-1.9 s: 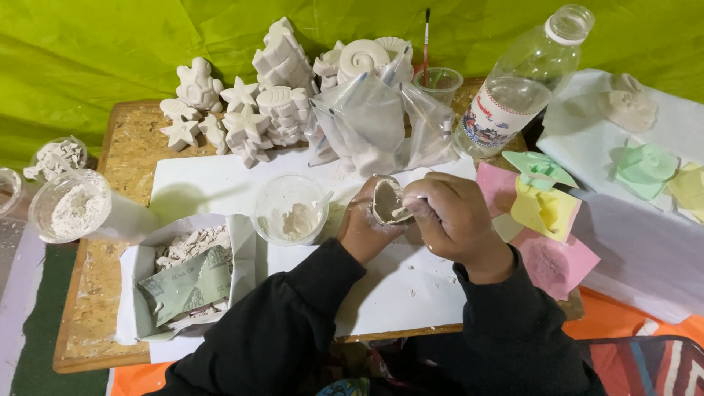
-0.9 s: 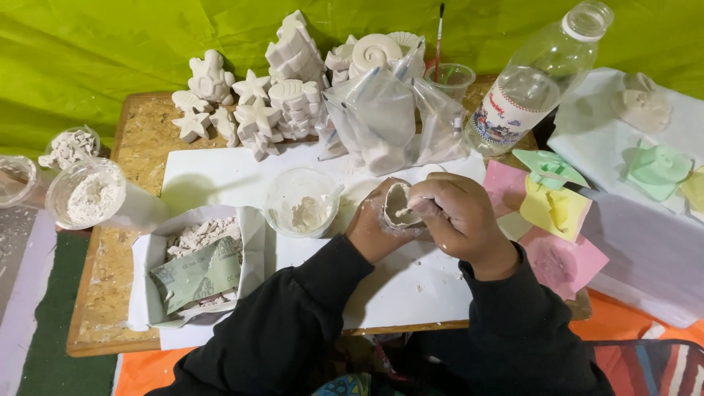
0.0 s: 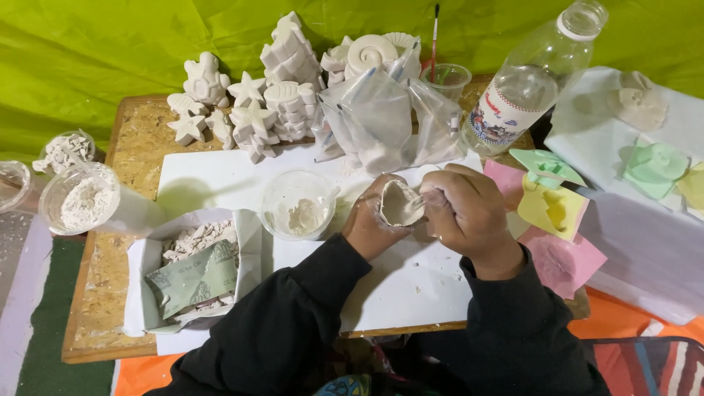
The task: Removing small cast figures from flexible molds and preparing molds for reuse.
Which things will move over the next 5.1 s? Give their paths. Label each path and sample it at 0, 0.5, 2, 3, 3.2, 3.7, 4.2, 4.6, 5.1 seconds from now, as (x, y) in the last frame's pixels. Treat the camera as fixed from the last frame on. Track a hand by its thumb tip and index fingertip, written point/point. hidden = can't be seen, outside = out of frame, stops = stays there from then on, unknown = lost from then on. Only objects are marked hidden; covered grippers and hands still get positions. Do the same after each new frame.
plaster-coated stirring stick: (419, 201) (401, 206) (418, 201) (408, 202) (414, 209) (415, 195) (398, 202) (396, 203) (398, 212)
right hand: (427, 184)/(422, 194) (416, 203)/(403, 197) (435, 185)/(422, 200) (428, 185)/(412, 201) (438, 185)/(422, 208) (426, 183)/(422, 185) (407, 199)/(402, 198) (405, 203)/(398, 201) (417, 191)/(407, 209)

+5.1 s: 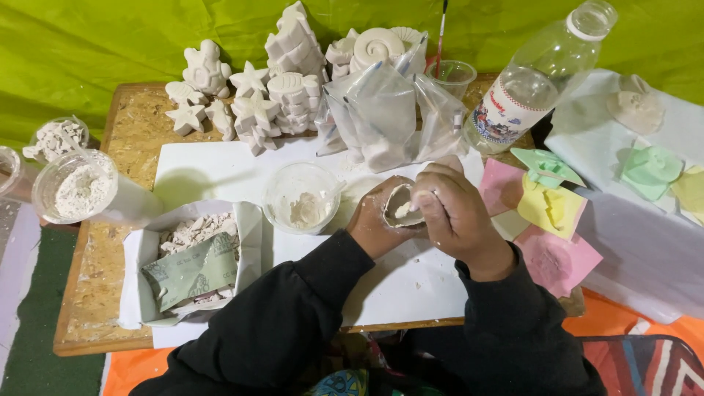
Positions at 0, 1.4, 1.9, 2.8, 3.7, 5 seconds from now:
small plaster-coated mixing cup: (401, 206) (405, 204) (402, 195) (391, 190) (394, 194) (403, 218)
plaster-coated stirring stick: (406, 208) (414, 212) (415, 187) (408, 195) (402, 198) (403, 207)
left hand: (428, 221)/(419, 189) (425, 222)/(417, 188) (422, 214)/(407, 178) (420, 200)/(393, 183) (423, 209)/(408, 182) (423, 238)/(402, 207)
right hand: (426, 187)/(414, 205) (437, 185)/(421, 205) (423, 189)/(424, 187) (419, 202)/(411, 191) (422, 199)/(412, 191) (403, 180)/(409, 199)

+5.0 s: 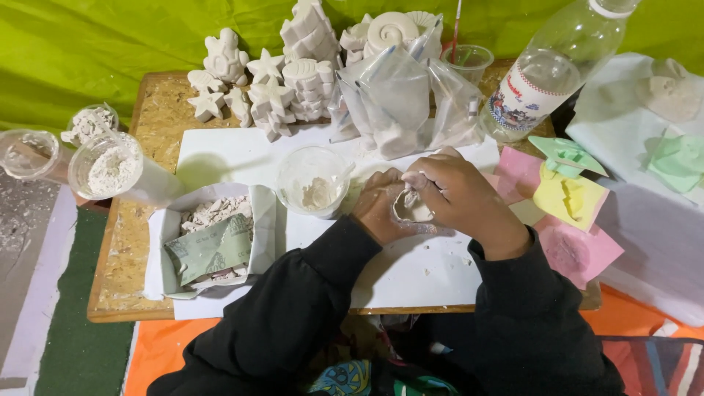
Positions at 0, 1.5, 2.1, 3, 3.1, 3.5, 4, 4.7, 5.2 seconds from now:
small plaster-coated mixing cup: (414, 208) (398, 207) stops
clear plastic cup with a little powder: (313, 183) (357, 201) (347, 197) (347, 185) (346, 183) (347, 182) (350, 185) (331, 173) (337, 188)
plaster-coated stirring stick: (411, 195) hidden hidden hidden hidden hidden hidden (396, 173) (396, 173)
clear plastic spoon: (345, 174) (386, 186) (365, 203) (358, 198) (360, 198) (368, 177) (383, 167) (428, 173) (439, 179)
left hand: (434, 229)/(414, 198) (370, 191)/(339, 154) (362, 179)/(324, 152) (352, 182)/(325, 150) (352, 181)/(324, 148) (346, 177)/(327, 145) (365, 188)/(325, 152) (339, 192)/(304, 150) (347, 186)/(311, 155)
right hand: (412, 168)/(418, 188) (390, 196)/(384, 171) (380, 217)/(362, 204) (377, 199)/(362, 199) (379, 197)/(368, 196) (400, 162)/(396, 171) (434, 139)/(437, 147) (458, 145)/(464, 132) (518, 174)/(513, 158)

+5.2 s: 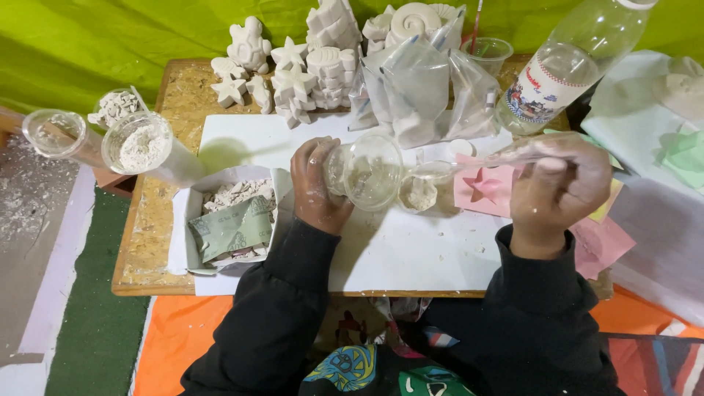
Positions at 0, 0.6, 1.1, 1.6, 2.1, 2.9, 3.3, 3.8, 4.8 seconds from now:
clear plastic cup with a little powder: (364, 172) (370, 175) (374, 172) (375, 168) (361, 157) (377, 184) (378, 192) (382, 200) (385, 179)
clear plastic spoon: (468, 165) (383, 190) (392, 173) (403, 157) (475, 154) (398, 201) (385, 207) (380, 204) (398, 182)
left hand: (369, 174)/(336, 141) (367, 166)/(348, 147) (355, 162)/(353, 138) (377, 170)/(344, 138) (362, 179)/(329, 139) (382, 175)/(349, 145) (386, 181)/(355, 152) (391, 191)/(366, 161) (364, 170)/(373, 149)
right hand: (547, 163)/(541, 149) (386, 192)/(390, 189) (413, 164)/(410, 169) (451, 133)/(451, 146) (535, 123)/(542, 125) (420, 216)/(423, 206) (396, 212)/(388, 215) (390, 218)/(375, 224) (410, 187)/(403, 191)

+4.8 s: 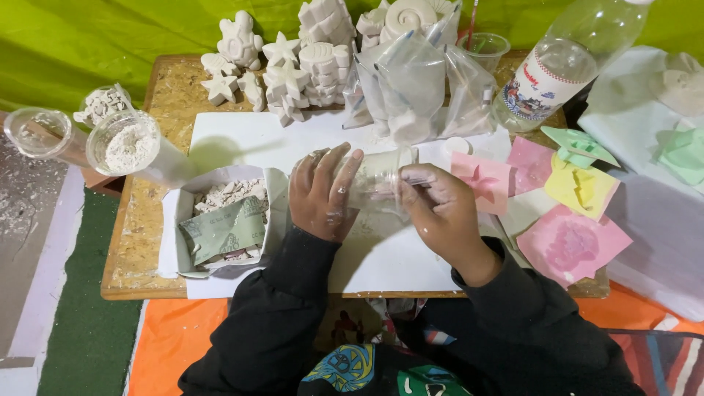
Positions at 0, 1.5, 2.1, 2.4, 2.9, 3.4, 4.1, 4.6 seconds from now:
small plaster-coated mixing cup: (413, 194) (413, 194) (413, 194) (413, 194) (413, 194) (413, 195) (413, 187) (430, 175)
clear plastic cup with a little powder: (377, 179) (350, 152) (357, 162) (342, 154) (333, 142) stops
plaster-coated stirring stick: (415, 161) (415, 161) (415, 161) (415, 161) (418, 166) (416, 187) (415, 179) (432, 169)
clear plastic spoon: (391, 181) (443, 180) (437, 172) (405, 137) (354, 113) stops
left hand: (356, 169)/(365, 148) (354, 169)/(315, 136) (364, 181)/(334, 145) (363, 176)/(329, 139) (358, 183)/(307, 154) (422, 223)/(407, 179) (411, 212)/(408, 177) (438, 195)/(438, 159)
right hand: (403, 186)/(396, 191) (460, 171)/(453, 176) (485, 182)/(475, 174) (419, 168)/(427, 128) (415, 161)/(414, 159) (421, 177)/(412, 176) (427, 172)/(420, 170) (442, 164)/(443, 157)

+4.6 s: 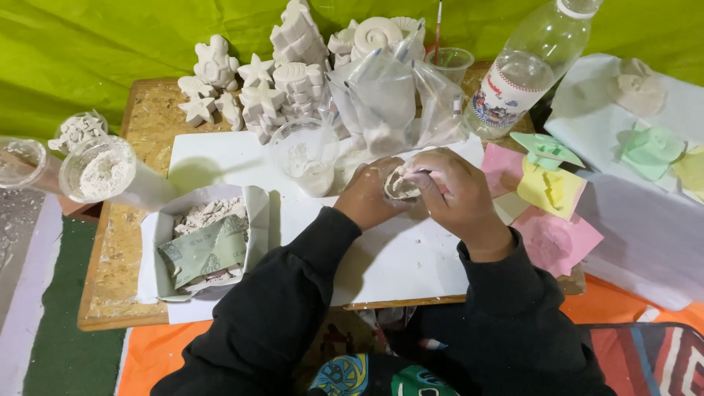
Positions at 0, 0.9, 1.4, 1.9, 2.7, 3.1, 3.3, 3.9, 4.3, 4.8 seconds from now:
small plaster-coated mixing cup: (403, 184) (390, 180) (384, 177) (386, 177) (387, 174) (398, 182) (399, 187) (393, 179) stops
clear plastic cup with a little powder: (306, 155) (306, 155) (306, 155) (306, 155) (306, 155) (306, 155) (306, 155) (306, 155) (306, 155) (290, 145)
plaster-coated stirring stick: (401, 178) (390, 161) (385, 179) (384, 174) (388, 163) (402, 158) (404, 162) (410, 154) (405, 157) (402, 160)
left hand: (413, 203)/(411, 168) (413, 202)/(400, 172) (413, 198)/(394, 171) (411, 189)/(394, 171) (418, 194)/(392, 156) (413, 209)/(396, 174) (413, 217)/(397, 171) (418, 204)/(399, 171) (364, 149)/(304, 148) (328, 119)/(233, 133)
right hand: (410, 173)/(411, 167) (400, 154)/(400, 150) (392, 174)/(386, 174) (397, 167)/(393, 172) (392, 159)/(395, 148) (410, 160)/(404, 134) (413, 162)/(404, 148) (410, 149)/(404, 134) (415, 138)/(417, 119) (420, 155)/(405, 149)

